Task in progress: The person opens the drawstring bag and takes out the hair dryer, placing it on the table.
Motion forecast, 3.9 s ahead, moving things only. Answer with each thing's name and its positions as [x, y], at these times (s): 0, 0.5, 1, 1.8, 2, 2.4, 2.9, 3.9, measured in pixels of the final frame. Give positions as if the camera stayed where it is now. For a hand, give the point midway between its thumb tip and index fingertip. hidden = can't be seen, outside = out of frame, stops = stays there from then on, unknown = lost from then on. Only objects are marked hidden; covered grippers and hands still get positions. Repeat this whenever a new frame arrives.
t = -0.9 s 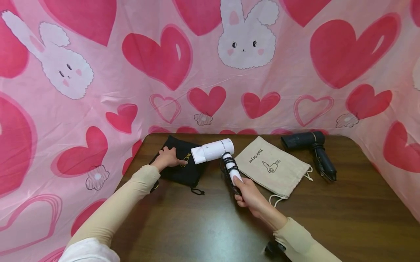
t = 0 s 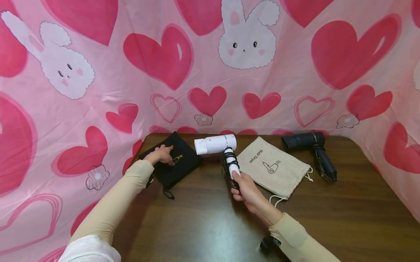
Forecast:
right hand: [231, 175] [225, 176] stops

